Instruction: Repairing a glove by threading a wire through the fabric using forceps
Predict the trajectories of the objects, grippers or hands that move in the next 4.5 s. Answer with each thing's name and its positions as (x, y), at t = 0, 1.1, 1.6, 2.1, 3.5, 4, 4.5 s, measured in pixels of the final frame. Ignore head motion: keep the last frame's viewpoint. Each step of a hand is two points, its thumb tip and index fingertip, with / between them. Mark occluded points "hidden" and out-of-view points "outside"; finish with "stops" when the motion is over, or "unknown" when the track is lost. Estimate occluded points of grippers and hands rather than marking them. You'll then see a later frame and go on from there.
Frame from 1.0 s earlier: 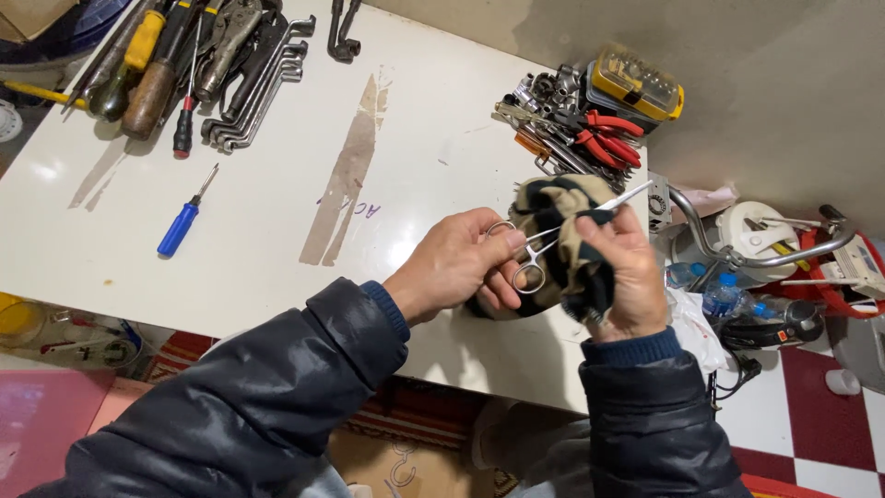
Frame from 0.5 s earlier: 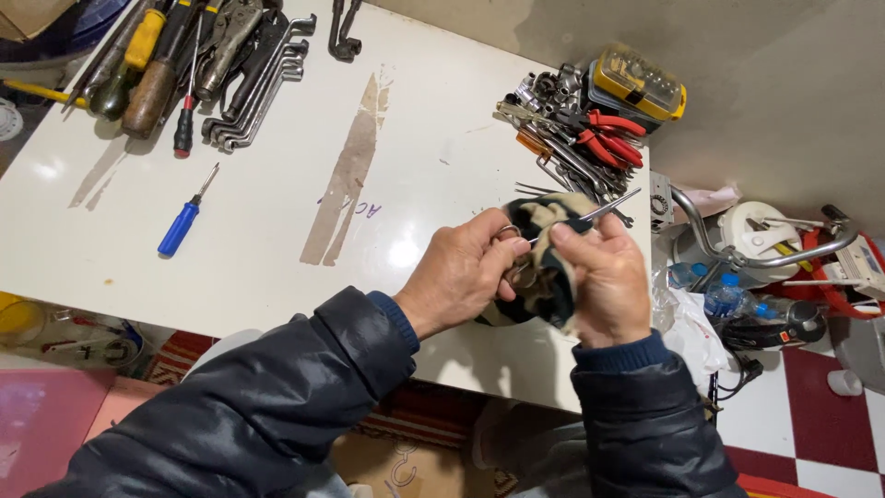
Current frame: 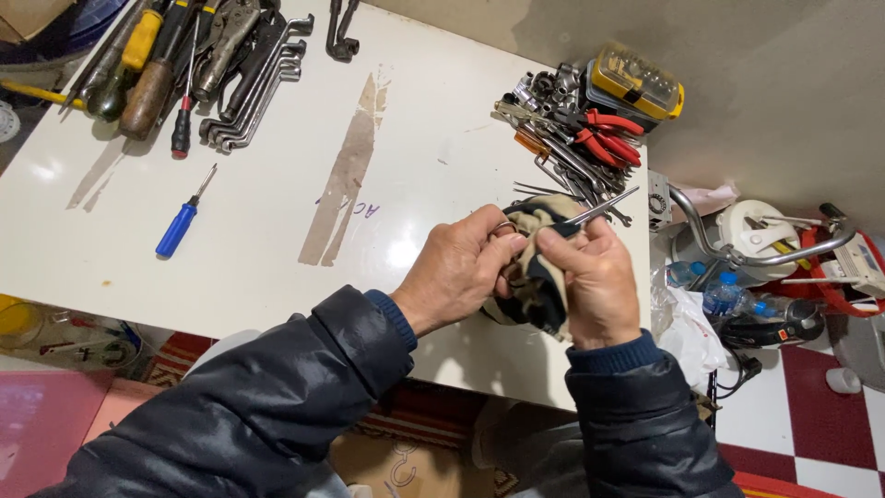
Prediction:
steel forceps: (564, 228) (512, 228) (507, 228) (492, 221) (491, 213) (482, 205) (475, 198)
beige and black cloth glove: (535, 266) (517, 308) (522, 300) (518, 286) (505, 295) (511, 274) (499, 283)
left hand: (516, 233)/(508, 247) (522, 214)/(517, 208) (524, 212)/(520, 220) (506, 201)/(500, 214) (494, 186)/(510, 187) (500, 189)/(500, 190) (492, 234)/(494, 229)
right hand: (539, 232)/(555, 202) (502, 294)/(502, 246) (510, 294)/(504, 246) (509, 281)/(512, 231) (527, 251)/(525, 227) (506, 266)/(523, 219) (505, 252)/(514, 224)

